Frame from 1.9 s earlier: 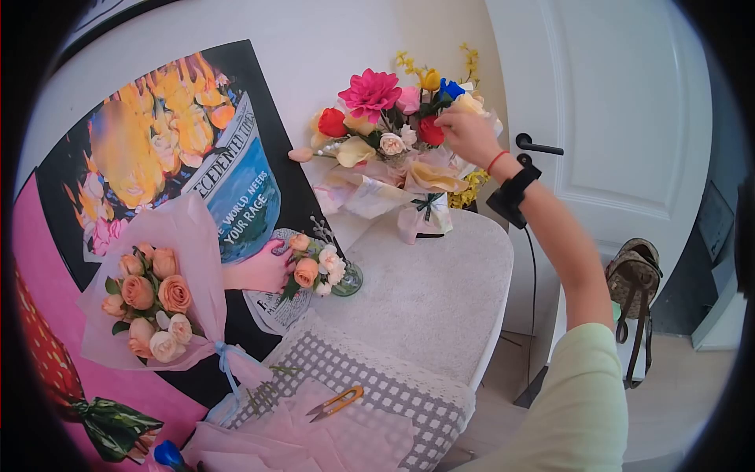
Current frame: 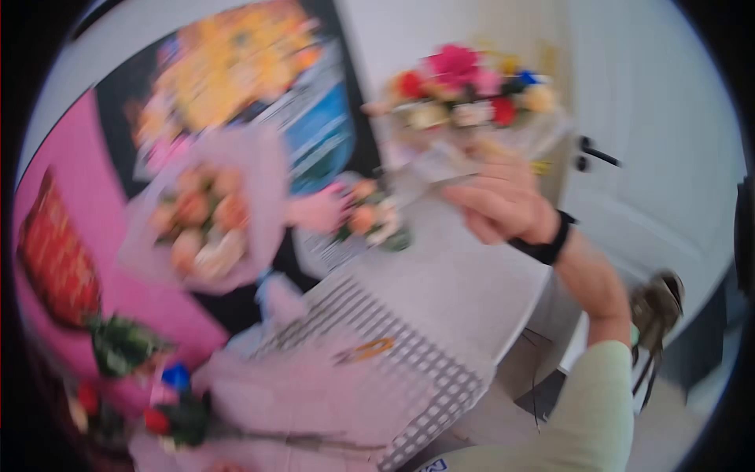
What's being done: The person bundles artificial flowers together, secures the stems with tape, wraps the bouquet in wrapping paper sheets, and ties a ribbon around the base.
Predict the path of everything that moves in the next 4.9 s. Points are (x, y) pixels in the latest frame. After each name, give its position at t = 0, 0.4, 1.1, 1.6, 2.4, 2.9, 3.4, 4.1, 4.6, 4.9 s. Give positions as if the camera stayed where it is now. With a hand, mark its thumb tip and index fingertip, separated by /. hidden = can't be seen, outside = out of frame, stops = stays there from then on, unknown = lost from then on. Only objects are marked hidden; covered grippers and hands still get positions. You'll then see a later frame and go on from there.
bunch of multicolored artificial roses: (206, 420) (206, 420) (206, 420) (211, 420) (177, 420) (164, 410) (172, 390) (178, 392) (198, 404) (193, 411)
left hand: outside/(247, 471) outside outside outside (195, 467)/(205, 456) (179, 430)/(192, 422) (178, 419)/(194, 413) (193, 422)/(205, 414) (163, 448)/(177, 444) (135, 436)/(146, 442)
right hand: (468, 210)/(446, 209) (396, 336)/(367, 345) (192, 445)/(182, 448) (250, 441)/(250, 422) (221, 435)/(230, 424) (213, 435)/(224, 424) (217, 431)/(225, 425) (229, 438)/(237, 434) (237, 431)/(250, 426) (249, 437)/(265, 421)

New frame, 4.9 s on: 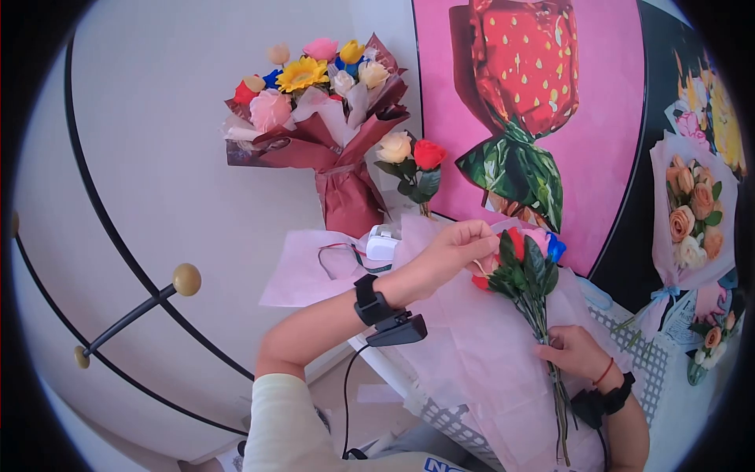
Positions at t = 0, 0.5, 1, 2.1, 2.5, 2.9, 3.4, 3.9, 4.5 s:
left hand: (497, 240)/(493, 254) (485, 236)/(484, 244) (480, 238)/(476, 249) (504, 263)/(467, 260) (522, 279)/(487, 274) (530, 289)/(498, 284) (530, 298)/(522, 298) (528, 295)/(525, 283) (523, 270)/(520, 265)

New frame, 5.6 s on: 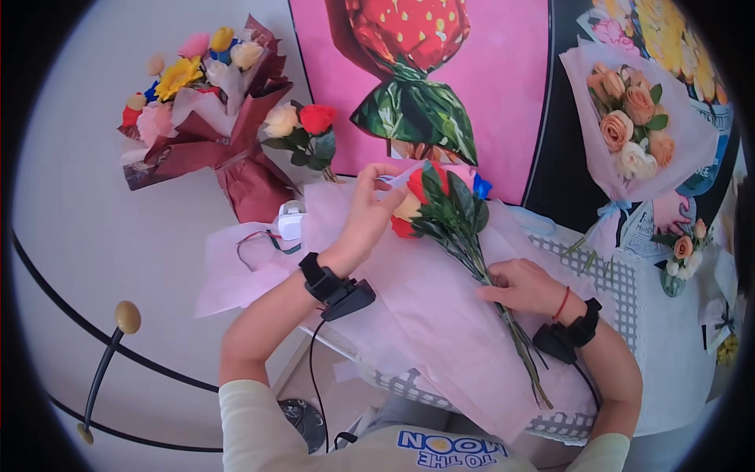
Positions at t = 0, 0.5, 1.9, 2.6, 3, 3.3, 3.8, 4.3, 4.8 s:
bunch of multicolored artificial roses: (455, 229) (460, 201) (559, 185) (623, 285) (614, 316) (615, 306) (603, 320) (598, 298) (526, 250)
left hand: (404, 190)/(396, 174) (404, 183)/(397, 166) (458, 302)/(447, 270) (504, 379)/(526, 322) (530, 392)/(561, 376) (537, 325)/(566, 258) (591, 297)/(602, 258) (573, 254)/(581, 213) (408, 134)/(397, 108)
right hand: (480, 296)/(503, 294) (490, 268)/(501, 272) (586, 268)/(591, 251) (621, 259)/(607, 251) (627, 297)/(617, 286) (611, 292)/(603, 280) (617, 315)/(613, 299) (605, 309)/(602, 289) (571, 304)/(573, 290)

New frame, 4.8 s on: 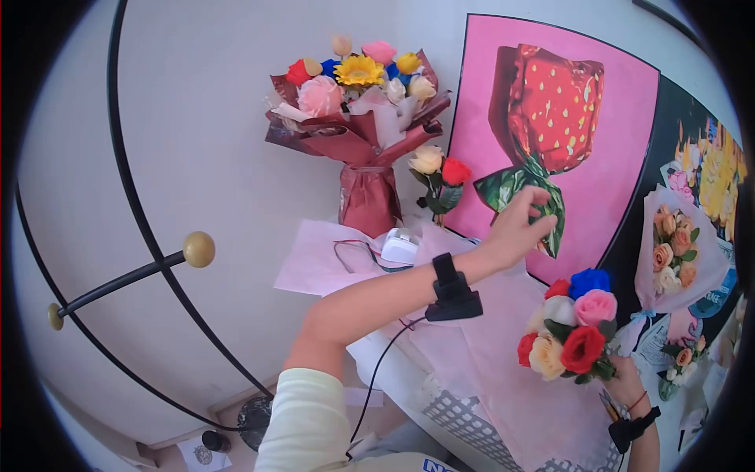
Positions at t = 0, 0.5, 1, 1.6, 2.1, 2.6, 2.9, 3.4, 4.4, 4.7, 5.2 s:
bunch of multicolored artificial roses: (574, 330) (562, 340) (561, 340) (557, 347) (553, 343) (563, 343) (585, 355) (588, 362) (587, 351) (582, 347) (582, 345)
left hand: (553, 222)/(546, 200) (428, 121)/(418, 105) (405, 98)/(399, 95) (394, 79)/(389, 78) (518, 202)/(522, 200) (572, 334)/(589, 309) (574, 337)/(592, 321) (564, 332)/(595, 316) (593, 323)/(585, 313) (583, 312)/(575, 308) (587, 312)/(574, 312)
right hand: (595, 377)/(598, 368) (580, 388)/(594, 380) (586, 394)/(598, 382) (592, 393)/(598, 381) (589, 395)/(595, 382) (591, 387)/(596, 377) (582, 399)/(586, 389) (584, 411)/(590, 396) (587, 414)/(591, 392) stops

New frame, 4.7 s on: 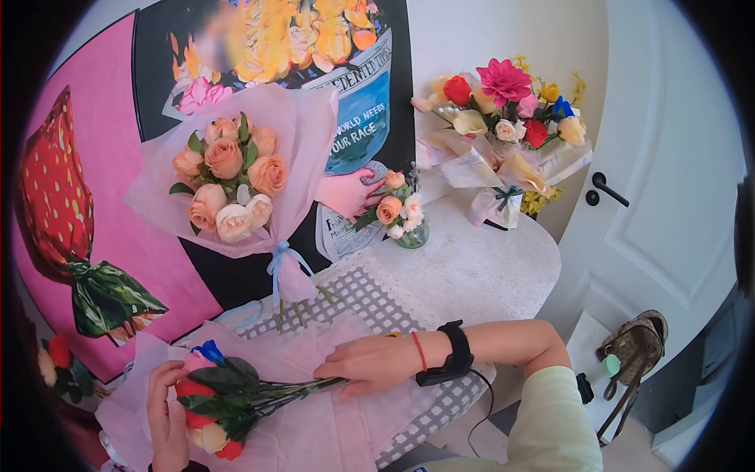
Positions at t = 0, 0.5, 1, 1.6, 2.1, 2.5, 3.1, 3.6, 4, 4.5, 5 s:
bunch of multicolored artificial roses: (239, 398) (237, 398) (237, 397) (239, 397) (241, 397) (239, 394) (233, 389) (233, 383) (246, 379) stops
left hand: (179, 402)/(186, 384) (179, 403)/(190, 388) (170, 401)/(186, 387) (173, 406)/(179, 372) (188, 414)/(185, 375) (186, 411)/(183, 382) (180, 411)/(178, 378) (185, 417)/(179, 379) (158, 416)/(140, 365) (423, 204)/(434, 184) (452, 164)/(455, 150)
right hand: (351, 395)/(323, 376) (352, 395)/(322, 376) (355, 394)/(324, 376) (362, 388)/(338, 373) (360, 374)/(359, 364) (400, 300)/(393, 295) (480, 150)/(462, 139) (470, 142)/(458, 132) (482, 150)/(471, 144) (495, 148)/(485, 143) (483, 139)/(481, 138)

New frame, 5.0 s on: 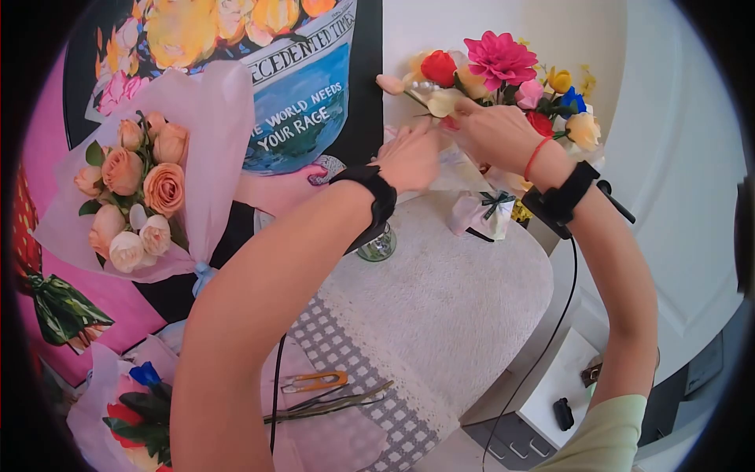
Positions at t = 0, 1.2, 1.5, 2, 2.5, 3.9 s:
left hand: (426, 162)/(432, 143) (446, 135)/(450, 119) (443, 139)/(442, 122) (438, 150)/(440, 138) (434, 151)/(444, 120) (426, 150)/(443, 127)
right hand: (469, 132)/(467, 130) (474, 128)/(471, 116) (483, 130)/(474, 120) (490, 133)/(481, 126) (493, 130)/(483, 123) (496, 128)/(493, 128)

